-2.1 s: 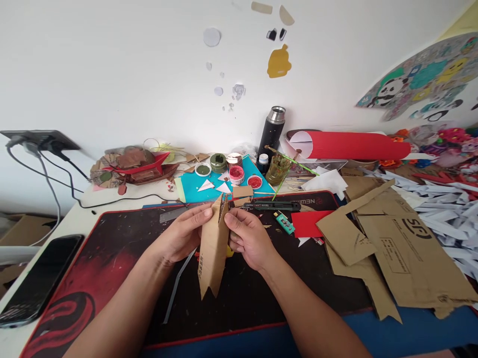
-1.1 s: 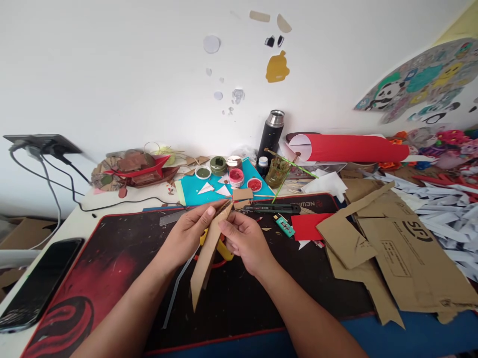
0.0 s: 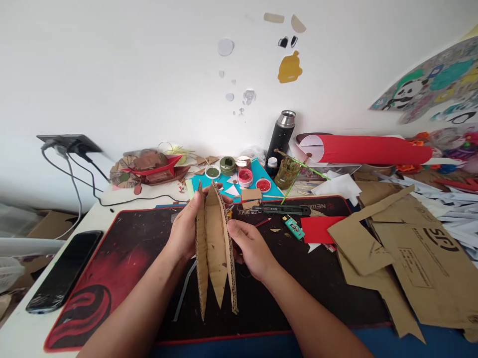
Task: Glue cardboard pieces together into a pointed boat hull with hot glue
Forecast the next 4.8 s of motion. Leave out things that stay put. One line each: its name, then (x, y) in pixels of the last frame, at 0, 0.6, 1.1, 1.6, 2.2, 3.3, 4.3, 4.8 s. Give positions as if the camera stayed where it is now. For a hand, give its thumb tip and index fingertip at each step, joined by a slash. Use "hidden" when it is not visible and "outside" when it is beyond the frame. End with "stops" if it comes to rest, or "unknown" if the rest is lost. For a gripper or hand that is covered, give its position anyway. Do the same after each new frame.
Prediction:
pointed cardboard boat hull: (215, 247) (210, 250) (217, 256) (216, 257) (218, 249) (217, 254) (216, 259) (215, 264)
left hand: (203, 187)/(222, 188) (200, 187)/(226, 189) (206, 190)/(224, 192) (218, 211)/(228, 205) (202, 195)/(215, 193) (199, 206)/(209, 200) (198, 206)/(207, 203) (203, 201)/(208, 206)
right hand: (227, 220)/(228, 241) (225, 220)/(228, 236) (223, 227)/(236, 241) (224, 230)/(237, 241) (222, 230)/(241, 243) (216, 234)/(231, 246) (214, 237)/(230, 248) (213, 239)/(233, 250)

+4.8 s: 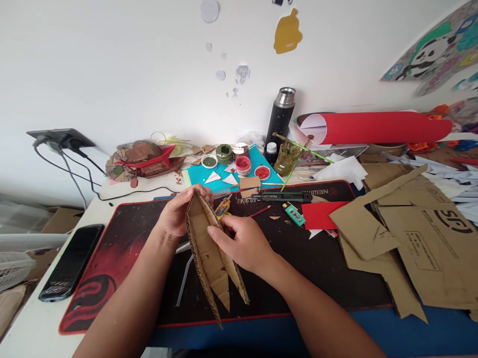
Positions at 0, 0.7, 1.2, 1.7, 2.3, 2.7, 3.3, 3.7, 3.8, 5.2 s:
pointed cardboard boat hull: (211, 254) (217, 238) (211, 234) (209, 234) (206, 238) (206, 238) (205, 238) (209, 227) (211, 226) (188, 207)
yellow hot glue gun: (223, 211) (223, 211) (223, 211) (223, 211) (223, 211) (223, 211) (223, 211) (223, 211) (223, 211) (211, 227)
left hand: (195, 191)/(202, 196) (186, 186)/(213, 182) (193, 192)/(209, 187) (194, 193)/(210, 190) (197, 195)/(212, 193) (198, 195)/(213, 192) (196, 187)/(214, 186) (195, 184)/(211, 186) (197, 194)/(214, 184) (188, 180)/(194, 180)
right hand: (209, 229)/(230, 239) (220, 217)/(240, 230) (214, 217)/(227, 230) (213, 215)/(219, 227) (211, 219)/(220, 230) (210, 219)/(219, 230) (213, 213)/(221, 227) (218, 207)/(226, 221) (219, 207)/(226, 219) (221, 243)/(231, 220)

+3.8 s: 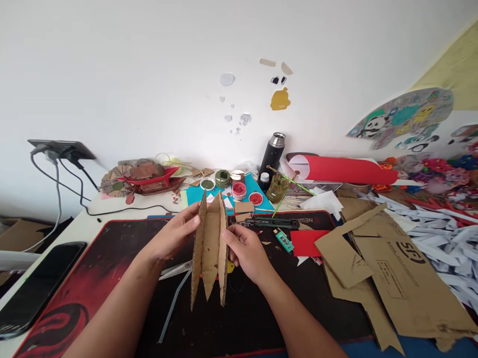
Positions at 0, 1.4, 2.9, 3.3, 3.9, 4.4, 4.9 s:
pointed cardboard boat hull: (210, 247) (188, 228) (187, 249) (182, 245) (187, 244) (190, 245) (190, 247)
yellow hot glue gun: (229, 264) (211, 247) (239, 199) (240, 205) (234, 212) stops
left hand: (202, 216)/(215, 206) (193, 202)/(195, 202) (208, 221)/(209, 226) (204, 223)/(203, 226) (202, 216)/(202, 223) (204, 217)/(203, 227) (205, 218)/(203, 228)
right hand: (220, 228)/(223, 241) (213, 267)/(224, 243) (243, 198)/(235, 208) (240, 207)/(237, 222) (232, 216)/(233, 230) (231, 216)/(236, 231) (231, 216)/(237, 232)

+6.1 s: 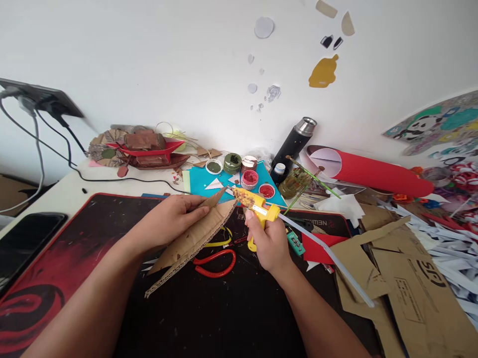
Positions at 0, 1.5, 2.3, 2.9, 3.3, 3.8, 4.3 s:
right hand: (247, 210)/(248, 228) (247, 209)/(241, 219) (246, 210)/(250, 231) (245, 212)/(248, 232) (246, 211)/(248, 230) (245, 213)/(250, 233) (244, 214)/(249, 235)

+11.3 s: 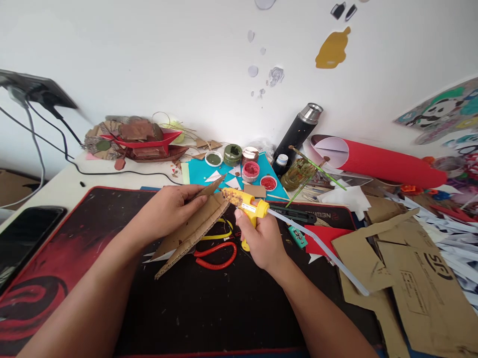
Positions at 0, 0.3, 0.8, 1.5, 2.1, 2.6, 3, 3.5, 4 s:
pointed cardboard boat hull: (192, 228) (193, 227) (193, 227) (193, 227) (191, 227) (192, 226) (193, 227) (179, 212) (180, 204)
yellow hot glue gun: (248, 203) (247, 203) (245, 204) (242, 205) (241, 206) (250, 201) (248, 202) (264, 196) (223, 222)
left hand: (211, 195)/(211, 199) (210, 195)/(212, 196) (210, 195)/(212, 194) (210, 196)/(211, 196) (210, 196)/(211, 195) (209, 195)/(211, 196) (210, 196)/(212, 196) (190, 180)/(191, 185) (180, 169)/(187, 167)
right hand: (236, 209)/(241, 226) (235, 210)/(241, 228) (233, 212)/(241, 231) (230, 213)/(239, 230) (230, 214)/(237, 231) (238, 207)/(238, 222) (237, 208)/(238, 223) (251, 197)/(249, 212) (205, 222)/(211, 236)

